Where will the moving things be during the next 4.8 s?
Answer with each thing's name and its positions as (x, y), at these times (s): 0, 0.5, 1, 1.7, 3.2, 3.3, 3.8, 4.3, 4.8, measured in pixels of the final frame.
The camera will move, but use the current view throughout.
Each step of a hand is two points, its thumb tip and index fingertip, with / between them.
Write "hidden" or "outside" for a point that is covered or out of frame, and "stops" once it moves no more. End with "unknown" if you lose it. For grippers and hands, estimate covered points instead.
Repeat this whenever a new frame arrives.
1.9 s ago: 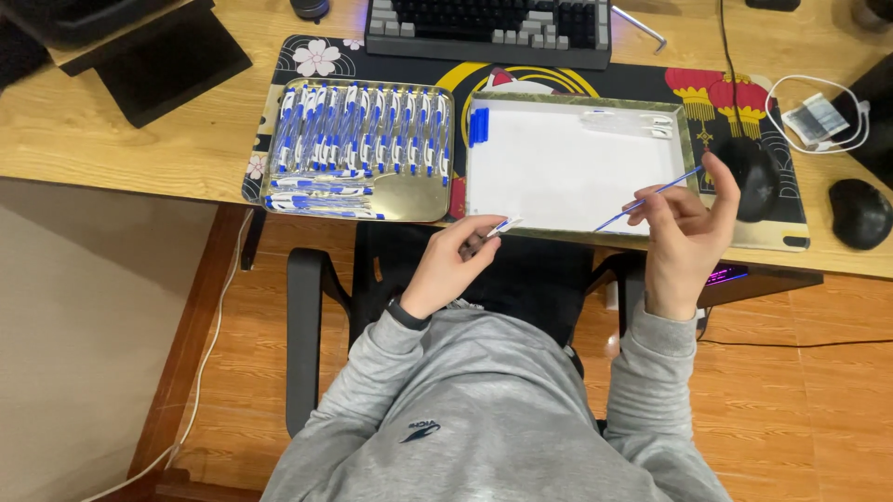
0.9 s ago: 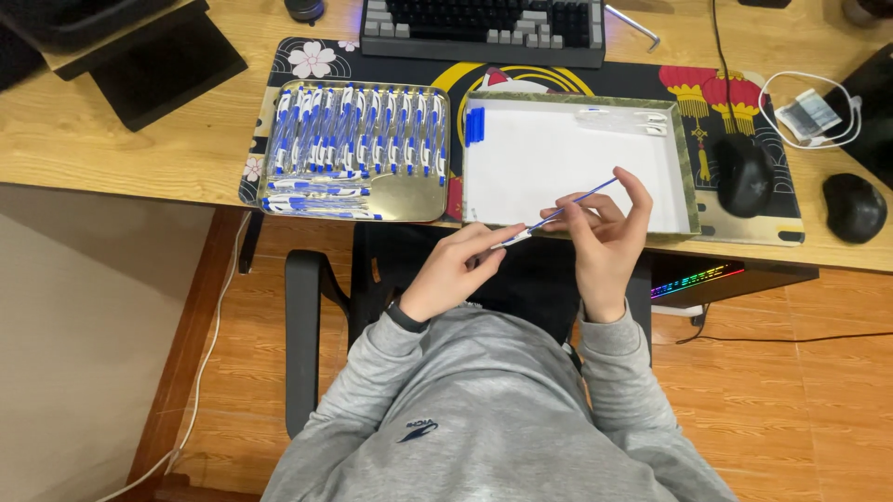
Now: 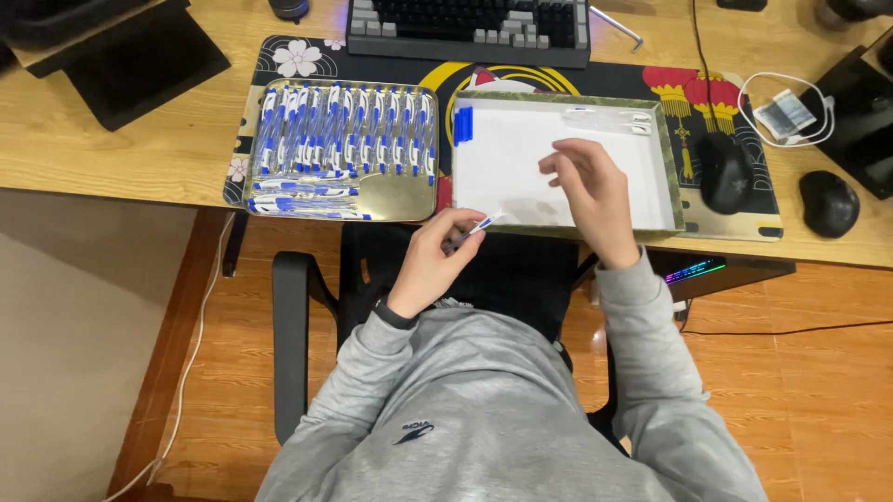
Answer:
short blue pen plunger: hidden (472, 121) (479, 123) (486, 133) (528, 224) (525, 233) (523, 232) (543, 202) (511, 222)
left hand: (480, 236)/(483, 219) (479, 235)/(485, 218) (477, 234)/(481, 218) (475, 231)/(478, 214) (487, 238)/(498, 211) (490, 236)/(503, 217) (489, 244)/(500, 224) (481, 239)/(478, 224) (489, 241)/(494, 225)
right hand: (558, 160)/(555, 144) (495, 152)/(462, 128) (499, 138)/(479, 125) (500, 136)/(493, 136) (537, 213)/(543, 201) (528, 217)/(527, 205) (510, 230)/(502, 226) (548, 207)/(534, 197) (514, 215)/(526, 202)

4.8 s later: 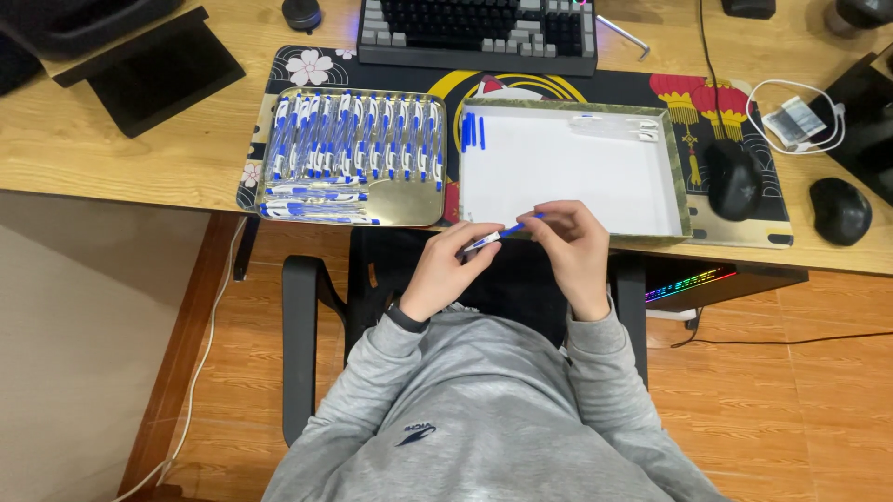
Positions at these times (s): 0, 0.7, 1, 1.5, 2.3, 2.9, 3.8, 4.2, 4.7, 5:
short blue pen plunger: (520, 226) (507, 235) (507, 239) (509, 232) (508, 237) (502, 245) (519, 242) (517, 237) (523, 232) (525, 230)
left hand: (498, 245)/(504, 228) (497, 242)/(500, 228) (500, 245)/(506, 232) (494, 241)/(500, 229) (497, 245)/(501, 233) (500, 256)/(504, 228) (478, 240)/(483, 233) (483, 238)/(489, 227) stops
right hand: (524, 218)/(535, 206) (515, 238)/(522, 229) (517, 236)/(520, 228) (523, 234)/(523, 221) (522, 236)/(523, 228) (507, 251)/(506, 245) (520, 243)/(506, 230) (520, 236)/(510, 231) (550, 210)/(506, 207) (532, 216)/(500, 222)

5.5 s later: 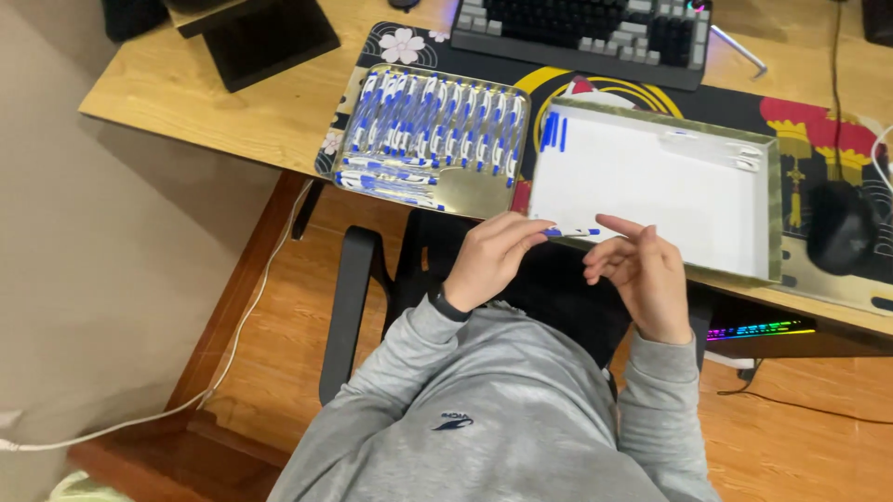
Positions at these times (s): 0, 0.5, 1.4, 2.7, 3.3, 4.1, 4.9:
clear pen barrel with white clip: hidden hidden hidden (696, 153) (696, 159) (696, 170) (591, 211)
left hand: (546, 234)/(554, 224) (535, 230)/(546, 216) (473, 104)/(468, 84) (541, 215)/(554, 207) (542, 219)/(555, 211) (533, 211)/(545, 204) (557, 234)/(558, 222)
right hand: (654, 226)/(601, 213) (632, 253)/(600, 213) (740, 190)/(731, 185) (718, 164)/(728, 157) (724, 162)/(738, 166) (723, 185)/(734, 184) (576, 231)/(571, 206)

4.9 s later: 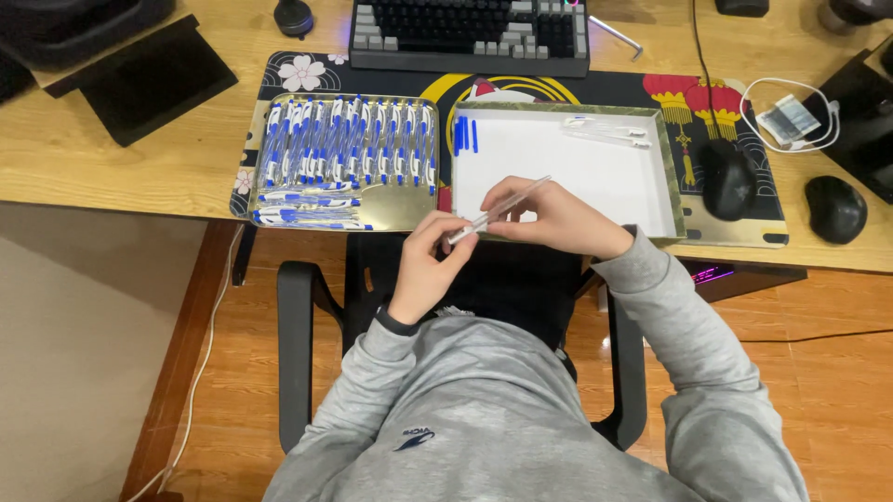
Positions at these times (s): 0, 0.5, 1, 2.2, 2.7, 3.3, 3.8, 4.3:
clear pen barrel with white clip: (500, 209) (479, 246) (473, 252) (469, 255) (466, 256) (454, 232) (467, 233) (461, 228)
tiny metal pen spring: hidden (473, 218) (467, 218) (475, 208) (468, 206) (499, 205) (494, 215) (490, 209)
right hand: (489, 231)/(480, 207) (475, 225)/(471, 214) (464, 227)/(463, 216) (474, 215)/(479, 199) (470, 204)/(470, 203) (508, 209)/(500, 201) (499, 216)/(492, 209) (497, 214)/(486, 207)

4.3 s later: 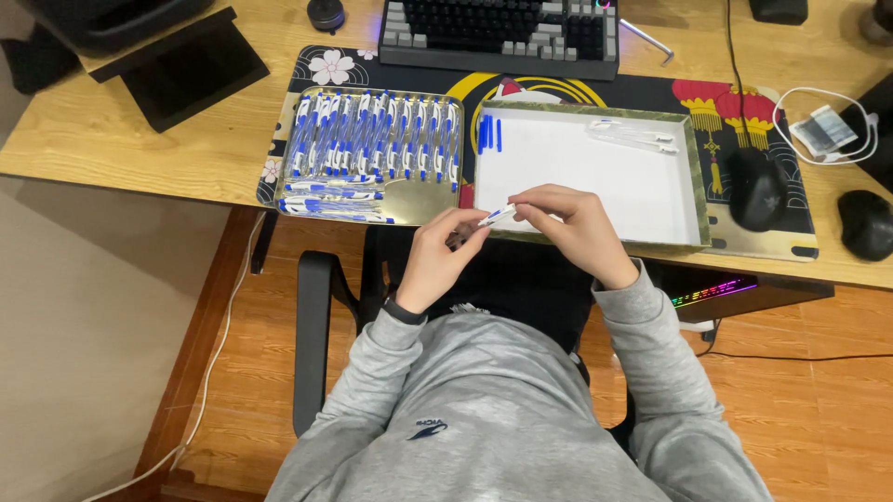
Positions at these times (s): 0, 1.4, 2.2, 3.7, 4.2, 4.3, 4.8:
clear pen barrel with white clip: (483, 223) (482, 223) (479, 222) (493, 240) (491, 240) (490, 240) (484, 237)
thin blue ink refill: hidden (647, 241) (638, 205) (557, 213) (565, 200) stops
left hand: (485, 232)/(489, 217) (488, 231)/(491, 217) (487, 230)/(490, 216) (506, 247)/(509, 238) (510, 247)/(519, 221) (509, 246)/(518, 219) (501, 241)/(510, 214)
right hand: (520, 210)/(509, 202) (651, 240)/(648, 242) (637, 206)/(641, 213) (574, 203)/(559, 206) (590, 182)/(577, 182) stops

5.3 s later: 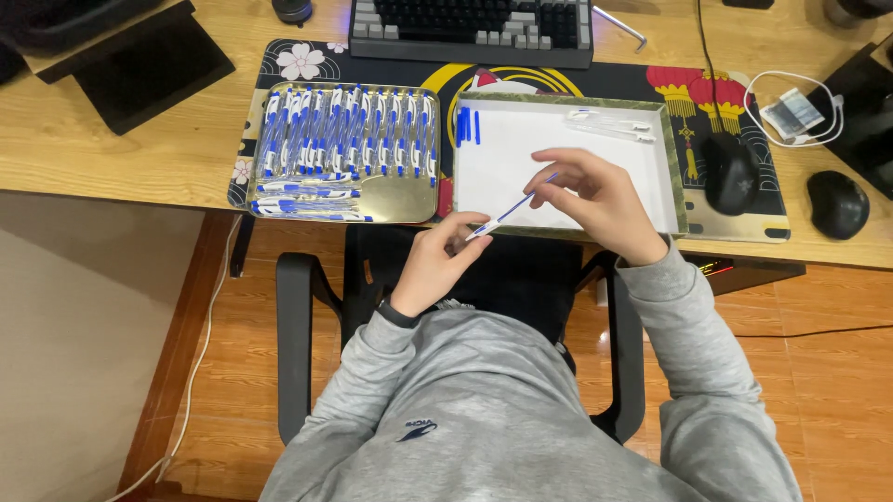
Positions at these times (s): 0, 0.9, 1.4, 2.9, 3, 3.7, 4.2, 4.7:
clear pen barrel with white clip: (473, 236) (461, 225) (459, 228) (456, 230) (455, 232) (467, 247) (463, 250) (460, 252)
short blue pen plunger: (477, 127) (477, 126) (484, 123) (538, 173) (551, 190) (508, 228) (499, 235) (495, 238)
left hand: (486, 241)/(490, 218) (476, 229)/(471, 210) (472, 227)/(471, 208) (470, 232)/(474, 210) (470, 233)/(472, 213) (487, 245)/(493, 229) stops
right hand: (540, 192)/(531, 160) (499, 170)/(475, 138) (497, 151)/(481, 143) (543, 165)/(541, 154) (563, 176)/(565, 163) (527, 216)/(533, 215) (517, 224)/(523, 221) (504, 233)/(516, 227)

